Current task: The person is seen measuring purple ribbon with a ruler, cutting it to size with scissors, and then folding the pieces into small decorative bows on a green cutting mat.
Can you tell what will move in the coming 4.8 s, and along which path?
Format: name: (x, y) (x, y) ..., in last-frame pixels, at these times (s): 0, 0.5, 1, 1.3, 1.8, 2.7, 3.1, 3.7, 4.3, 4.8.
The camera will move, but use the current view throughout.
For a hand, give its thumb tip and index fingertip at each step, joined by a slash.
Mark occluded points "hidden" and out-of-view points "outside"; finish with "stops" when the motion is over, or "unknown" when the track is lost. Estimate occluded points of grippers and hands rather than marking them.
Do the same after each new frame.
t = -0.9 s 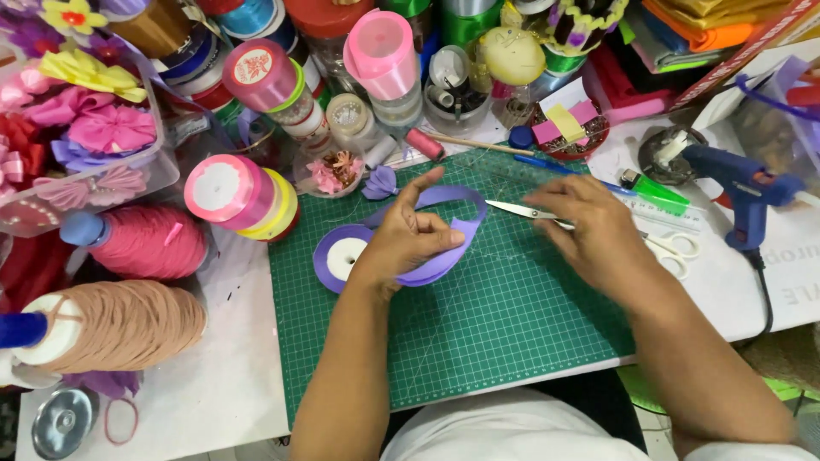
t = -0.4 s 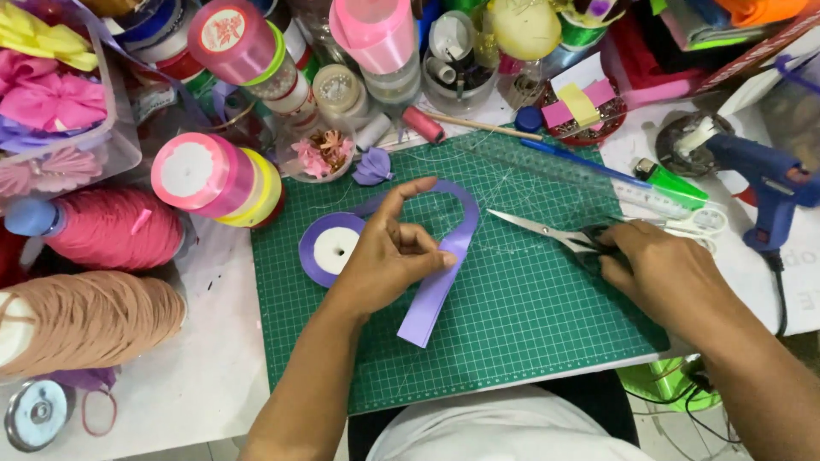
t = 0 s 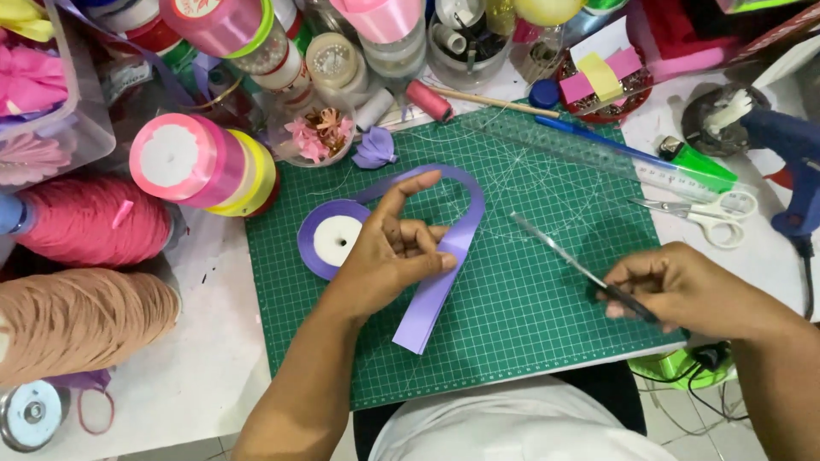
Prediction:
black-handled scissors: (598, 282) (560, 316) (552, 311) (551, 310) (549, 309) (617, 221) stops
purple ribbon strip: (428, 301) (433, 312) (436, 312) (436, 313) (435, 314) (437, 259) (438, 226) (541, 137) (464, 197) (480, 204)
left hand: (458, 261)/(443, 176) (464, 274)/(459, 188) (470, 276)/(467, 189) (470, 278)/(465, 188) (468, 278)/(466, 189) (430, 222)/(395, 169) (425, 186)/(379, 145) (496, 235)/(522, 223) (433, 209)/(422, 227) (481, 215)/(475, 204)
right hand: (607, 314)/(600, 310) (567, 352)/(565, 336) (558, 345)/(565, 334) (555, 344)/(574, 332) (557, 326)/(567, 334) (567, 250)/(551, 237) (462, 226)/(456, 196) (529, 124)/(536, 123) (470, 186)/(476, 181) (482, 188)/(481, 189)

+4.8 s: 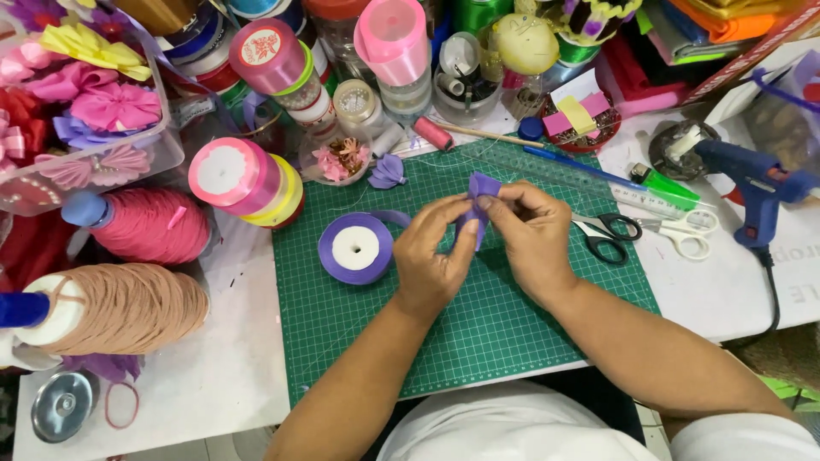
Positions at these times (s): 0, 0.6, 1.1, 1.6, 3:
purple ribbon strip: (477, 207) (471, 212) (466, 208) (465, 212) (459, 212)
left hand: (477, 214)/(472, 205) (470, 215)/(471, 205) (465, 214)/(467, 207) (464, 215)/(464, 208) (469, 215)/(455, 191)
right hand: (479, 196)/(477, 197) (470, 205)/(474, 201) (471, 208)/(494, 188) (476, 196)/(487, 187) (470, 201)/(479, 200)

